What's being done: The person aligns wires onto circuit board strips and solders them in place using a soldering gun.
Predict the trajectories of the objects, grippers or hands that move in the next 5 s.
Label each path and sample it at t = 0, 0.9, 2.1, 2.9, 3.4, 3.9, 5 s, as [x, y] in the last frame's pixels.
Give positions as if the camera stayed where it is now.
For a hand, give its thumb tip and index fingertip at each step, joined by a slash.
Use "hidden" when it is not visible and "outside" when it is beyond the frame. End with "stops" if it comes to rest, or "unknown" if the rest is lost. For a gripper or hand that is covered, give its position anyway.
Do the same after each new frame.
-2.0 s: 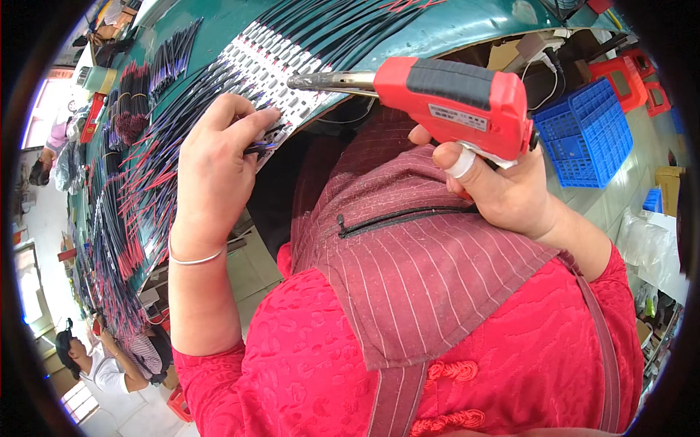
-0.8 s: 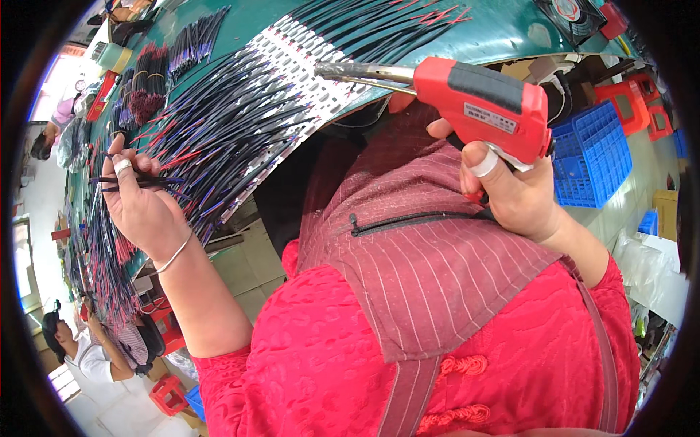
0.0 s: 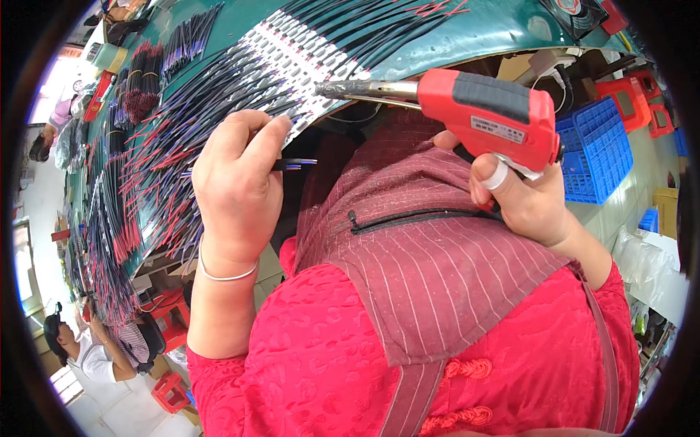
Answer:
red soldering gun: [488, 116] [482, 125] [468, 130] [488, 126] [487, 124] [482, 123] [476, 130]
small bunch of black wires with blue tips: [279, 165] [308, 158] [313, 157] [308, 152] [306, 154] [306, 150] [308, 143]
left hand: [270, 152]/[288, 119] [289, 138]/[312, 113] [297, 134]/[310, 116] [288, 138]/[309, 113] [287, 139]/[312, 112] [299, 134]/[310, 117] [296, 134]/[315, 114]
right hand: [470, 161]/[458, 125] [473, 182]/[460, 139] [458, 186]/[450, 149] [476, 181]/[464, 142] [469, 180]/[462, 144] [467, 180]/[458, 138] [463, 186]/[458, 152]

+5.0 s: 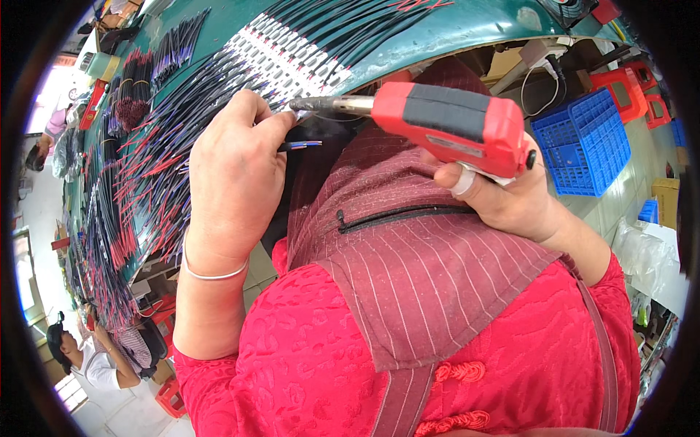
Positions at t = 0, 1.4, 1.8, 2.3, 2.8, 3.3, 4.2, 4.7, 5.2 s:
red soldering gun: [448, 123] [462, 120] [455, 121] [456, 121] [466, 120] [458, 119] [447, 122] [473, 115] [481, 108]
small bunch of black wires with blue tips: [284, 146] [283, 147] [282, 143] [278, 143] [279, 141] [276, 142] [280, 155] [278, 154] [257, 171]
left hand: [273, 138]/[290, 118] [272, 134]/[290, 119] [272, 133]/[289, 118] [260, 133]/[289, 116] [259, 133]/[293, 112] [267, 133]/[293, 111] [267, 137]/[291, 115] [274, 133]/[294, 114] [238, 156]/[276, 117]
right hand: [436, 182]/[430, 147] [447, 175]/[438, 134] [445, 179]/[437, 143] [445, 180]/[437, 144] [450, 173]/[441, 139] [447, 175]/[440, 145] [437, 175]/[428, 148] [456, 171]/[450, 141] [466, 158]/[456, 129]

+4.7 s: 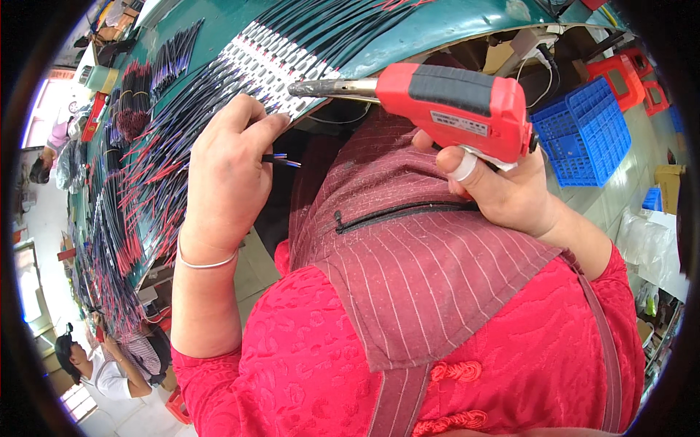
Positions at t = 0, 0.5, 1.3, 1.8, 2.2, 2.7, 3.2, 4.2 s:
red soldering gun: [453, 107] [462, 99] [438, 112] [430, 116] [429, 115] [493, 86] [485, 92] [491, 86]
small bunch of black wires with blue tips: [269, 158] [250, 176] [270, 151] [268, 146] stops
left hand: [265, 138]/[283, 119] [232, 162]/[265, 123] [259, 149]/[279, 119] [258, 146]/[278, 118] [259, 143]/[278, 117] [264, 140]/[281, 118] [268, 140]/[283, 117] [259, 142]/[280, 116]
right hand: [440, 164]/[432, 135] [450, 151]/[438, 123] [429, 167]/[418, 137] [422, 169]/[413, 139] [424, 170]/[418, 146] [460, 143]/[452, 105] [463, 146]/[453, 108] [470, 138]/[457, 98]

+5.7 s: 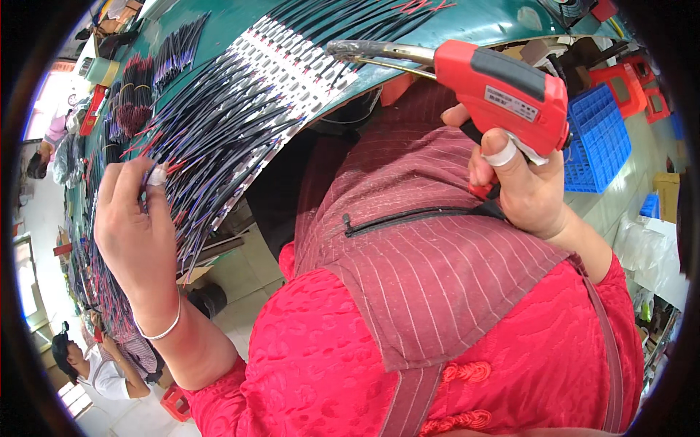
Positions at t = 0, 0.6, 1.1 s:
red soldering gun: [502, 92] [491, 79] [503, 62]
small bunch of black wires with blue tips: [143, 192] [269, 179] [252, 189]
left hand: [155, 174]/[154, 164] [251, 172]/[266, 136] [249, 175]/[258, 143]
right hand: [490, 132]/[470, 107] [475, 118]/[456, 84] [490, 97]/[464, 64]

